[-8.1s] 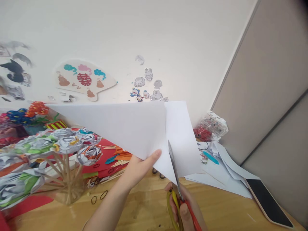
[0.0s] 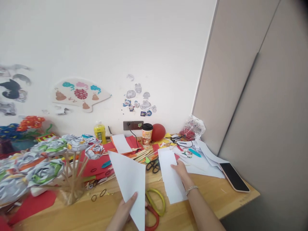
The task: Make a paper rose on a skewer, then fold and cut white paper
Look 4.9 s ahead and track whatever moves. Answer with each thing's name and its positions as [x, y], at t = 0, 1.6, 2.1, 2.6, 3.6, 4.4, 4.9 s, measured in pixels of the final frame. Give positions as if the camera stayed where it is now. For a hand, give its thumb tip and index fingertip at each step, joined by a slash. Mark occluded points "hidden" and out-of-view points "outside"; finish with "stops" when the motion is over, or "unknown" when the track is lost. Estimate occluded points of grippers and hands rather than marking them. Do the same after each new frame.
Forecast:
white paper sheet with diagonal fold: [131, 181] hidden hidden [151, 197] [129, 207] [134, 187] [134, 190]
white paper strip: [171, 175] [201, 173] stops

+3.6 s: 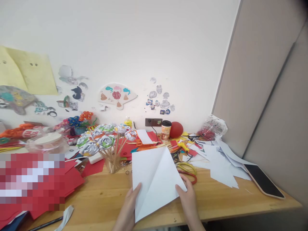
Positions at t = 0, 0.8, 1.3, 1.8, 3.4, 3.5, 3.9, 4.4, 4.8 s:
white paper sheet with diagonal fold: [154, 181] [158, 166] [158, 169] [160, 190] [148, 175] [149, 175] [154, 174] [153, 169] [152, 165]
left hand: [143, 183]/[144, 182] [144, 167]/[148, 165] [147, 165]/[149, 160] [155, 172]/[162, 180] unknown
right hand: [178, 185]/[179, 176] [172, 166]/[169, 158] [171, 161]/[168, 158] [168, 167]/[167, 167] [164, 164]/[163, 156] [164, 163]/[164, 156] [167, 160]/[167, 156] [165, 162]/[165, 159] [165, 156]/[162, 153]

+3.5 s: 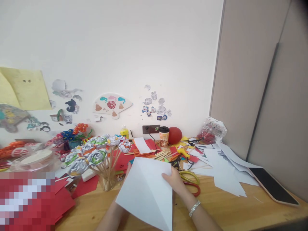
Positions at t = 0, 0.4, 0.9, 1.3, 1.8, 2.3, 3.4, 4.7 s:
white paper sheet with diagonal fold: [148, 190] [153, 189] [152, 182] [150, 178] [149, 172] [150, 181] [150, 185] [148, 185]
right hand: [164, 175]/[163, 166] [166, 171]/[166, 166] [165, 173]/[164, 170] [164, 167]/[161, 164] [145, 173]/[147, 160] [152, 167]/[153, 154] [157, 163]/[153, 161] [156, 163]/[150, 164]

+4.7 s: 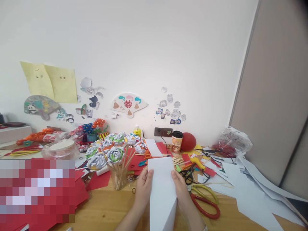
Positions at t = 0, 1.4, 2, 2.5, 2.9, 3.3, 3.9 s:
white paper sheet with diagonal fold: [162, 192] [168, 195] [167, 195] [169, 196] [170, 199] [169, 204] [167, 205]
left hand: [154, 170]/[156, 170] [158, 171]/[160, 177] [158, 172]/[163, 174] [164, 175]/[166, 172] [166, 176]/[169, 173] [163, 175]/[164, 172] [162, 174]/[164, 176]
right hand: [172, 170]/[164, 169] [172, 166]/[171, 161] [174, 165]/[174, 161] [176, 165]/[178, 166] [179, 166]/[182, 170] [174, 170]/[178, 172] [175, 171]/[178, 175]

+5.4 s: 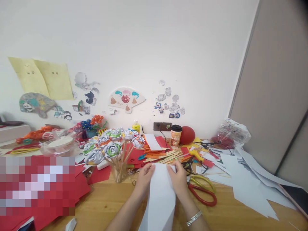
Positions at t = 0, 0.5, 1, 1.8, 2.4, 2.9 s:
white paper sheet with diagonal fold: [161, 196] [160, 197] [160, 197] [157, 196] [156, 194] [155, 191]
left hand: [157, 165]/[158, 167] [156, 164]/[157, 168] [155, 164]/[156, 167] [154, 163]/[155, 167] [152, 162]/[153, 165] [147, 160]/[148, 162]
right hand: [169, 165]/[172, 169] [169, 165]/[171, 163] [169, 162]/[167, 168] [170, 161]/[164, 167] [168, 163]/[165, 170] [162, 170]/[160, 176]

